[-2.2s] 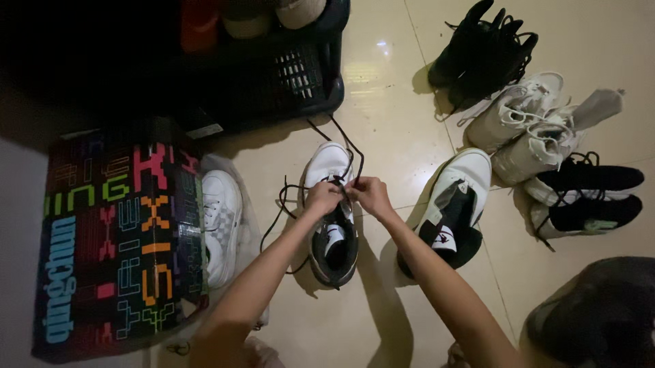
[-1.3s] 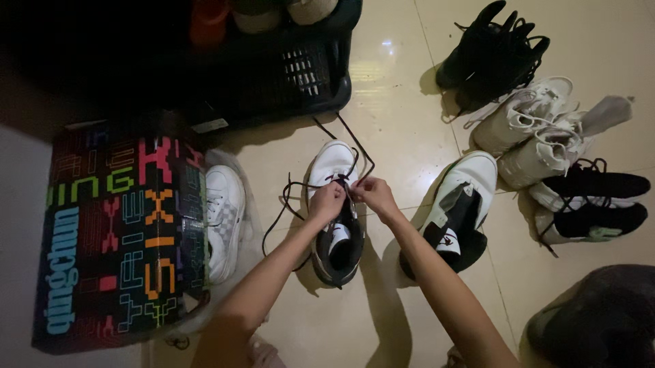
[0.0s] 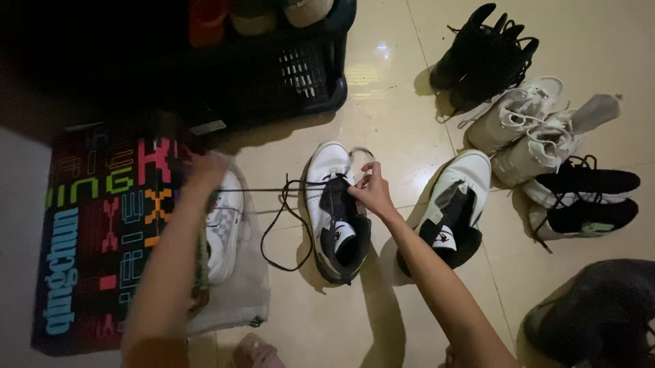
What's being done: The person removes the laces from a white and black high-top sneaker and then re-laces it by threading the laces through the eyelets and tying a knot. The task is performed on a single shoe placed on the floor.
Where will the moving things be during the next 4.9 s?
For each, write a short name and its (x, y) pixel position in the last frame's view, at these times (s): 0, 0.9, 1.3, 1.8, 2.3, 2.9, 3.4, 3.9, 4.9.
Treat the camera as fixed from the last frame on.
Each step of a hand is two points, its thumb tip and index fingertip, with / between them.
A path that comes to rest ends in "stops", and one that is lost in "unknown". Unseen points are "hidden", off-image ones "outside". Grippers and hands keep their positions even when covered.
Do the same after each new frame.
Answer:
white and black high-top sneaker: (337, 213) (337, 213) (337, 213) (340, 214) (340, 214) (338, 214) (331, 220) (329, 222) (355, 208)
black shoelace: (307, 186) (335, 178) (337, 178) (302, 194) (338, 179) (322, 183) (321, 189) (305, 193) (285, 180)
left hand: (245, 157)/(236, 161) (333, 193)/(329, 185) (337, 194)/(334, 187) (244, 204)/(239, 203) (339, 195)/(334, 187) (327, 208)/(326, 207) (315, 218)/(314, 215) (314, 222)/(314, 219) (293, 131)/(295, 140)
right hand: (351, 188)/(365, 169) (350, 189)/(354, 183) (350, 189)/(357, 182) (357, 185)/(372, 167) (355, 187)/(356, 181) (351, 187)/(352, 184) (338, 207)/(345, 194) (344, 184)/(361, 166) (350, 152)/(347, 137)

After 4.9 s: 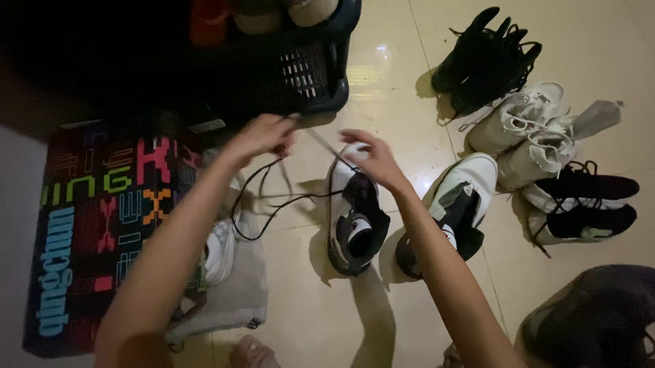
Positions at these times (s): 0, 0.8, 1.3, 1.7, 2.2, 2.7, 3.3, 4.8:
black shoelace: (286, 180) (300, 197) (302, 174) (324, 178) (306, 187) (309, 184) stops
left hand: (295, 131)/(296, 140) (207, 88)/(217, 94) (330, 116)/(320, 120) (316, 130)/(290, 108) (345, 181)/(343, 180) (344, 181)/(344, 178) (347, 182)/(347, 178) (352, 186)/(339, 174)
right hand: (350, 153)/(347, 138) (363, 151)/(368, 144) (352, 166)/(339, 165) (352, 166)/(350, 163) (363, 181)/(363, 180) (363, 186)/(356, 177) (355, 187)/(356, 178) (360, 186)/(354, 184)

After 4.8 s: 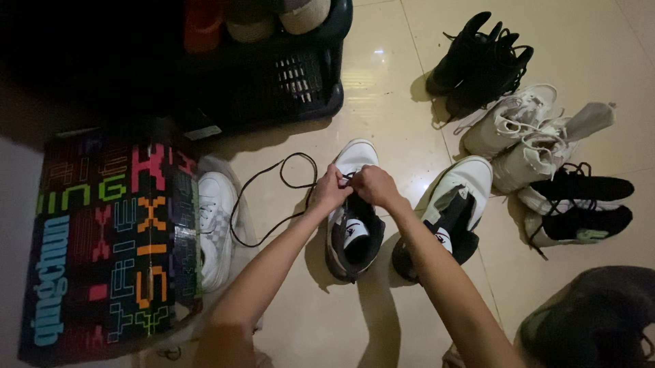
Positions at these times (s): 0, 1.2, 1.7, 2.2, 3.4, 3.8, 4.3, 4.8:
black shoelace: (311, 185) (360, 177) (366, 179) (359, 176) (359, 177) (365, 180) (366, 185) (350, 170)
left hand: (350, 189)/(337, 177) (351, 203)/(341, 183) (346, 195)/(331, 180) (344, 191)/(335, 187) (351, 190)/(345, 188) (346, 190)/(341, 190) (348, 200)/(335, 199) (349, 198)/(342, 198)
right hand: (358, 188)/(352, 186) (376, 187)/(374, 184) (449, 177)/(446, 165) (371, 189)/(374, 187) (368, 191)/(372, 190) (387, 196)/(387, 200) (378, 211)/(382, 215) (371, 184)/(371, 183)

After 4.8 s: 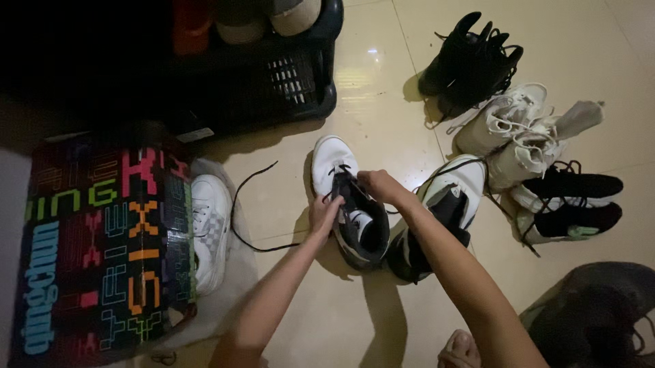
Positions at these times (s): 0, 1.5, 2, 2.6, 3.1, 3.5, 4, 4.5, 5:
white and black high-top sneaker: (349, 203) (333, 210) (330, 173) (322, 165) (321, 162) (316, 161) (319, 159) (319, 159) (313, 159)
black shoelace: (343, 171) (336, 177) (335, 146) (328, 151) (324, 147) (319, 146) (323, 143) (322, 142) (315, 141)
left hand: (342, 199)/(335, 199) (331, 196)/(307, 184) (326, 180)/(316, 161) (314, 180)/(316, 163) (310, 177)/(312, 160) (310, 175)/(309, 159) (307, 164)/(311, 153) (308, 159)/(307, 155) (303, 157)/(300, 156)
right hand: (363, 184)/(364, 183) (346, 190)/(360, 180) (354, 173)/(358, 154) (347, 176)/(345, 163) (345, 178)/(346, 158) (341, 174)/(341, 157) (343, 174)/(346, 161) (341, 176)/(344, 162) (335, 178)/(337, 161)

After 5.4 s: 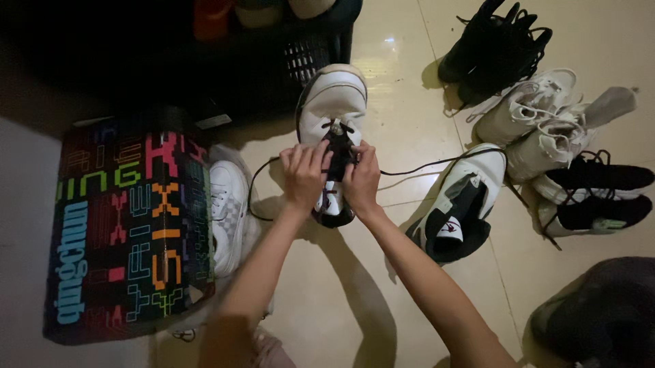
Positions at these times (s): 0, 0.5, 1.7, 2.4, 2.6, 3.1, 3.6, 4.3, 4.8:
white and black high-top sneaker: (334, 146) (327, 147) (322, 153) (326, 153) stops
black shoelace: (338, 128) (329, 130) (326, 137) (329, 134) (335, 133) stops
left hand: (331, 153)/(324, 141) (323, 153)/(314, 143) (306, 165)/(309, 156) (306, 171)/(309, 163) (307, 165)/(304, 173) (307, 161)/(304, 170) (310, 169)/(305, 179) (314, 174)/(306, 182) (315, 174)/(306, 182)
right hand: (354, 164)/(358, 148) (348, 165)/(350, 149) (346, 170)/(356, 173) (356, 163)/(362, 174) (360, 161)/(371, 175) (362, 164)/(366, 178) (357, 167)/(356, 171) stops

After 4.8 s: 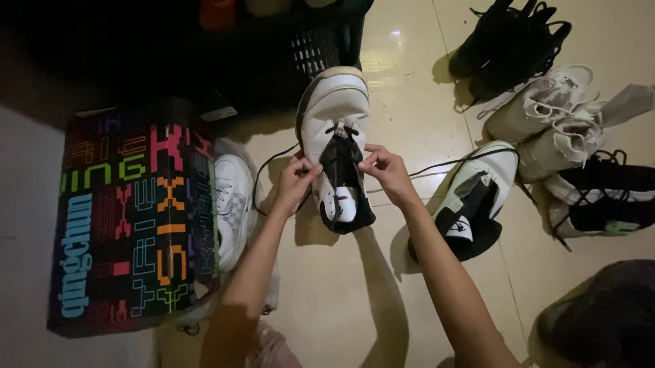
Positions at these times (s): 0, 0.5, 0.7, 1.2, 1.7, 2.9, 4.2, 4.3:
white and black high-top sneaker: (336, 150) (338, 150) (338, 150) (344, 172) (338, 188) (337, 190) (325, 170) (326, 171)
black shoelace: (342, 130) (345, 129) (344, 125) (351, 141) (341, 161) (345, 157) (360, 162) (361, 164)
left hand: (321, 168)/(312, 176) (322, 167)/(313, 175) (322, 161)/(313, 169) (324, 171)/(318, 181) (319, 167)/(313, 174) (357, 184)/(349, 171) (349, 183)/(342, 162) (350, 185)/(344, 164)
right hand: (362, 165)/(364, 169) (364, 163)/(366, 168) (364, 161)/(365, 165) (368, 170)/(369, 174) (362, 180)/(362, 185) (349, 162)/(356, 153) (383, 169)/(381, 168) (380, 168)/(380, 167)

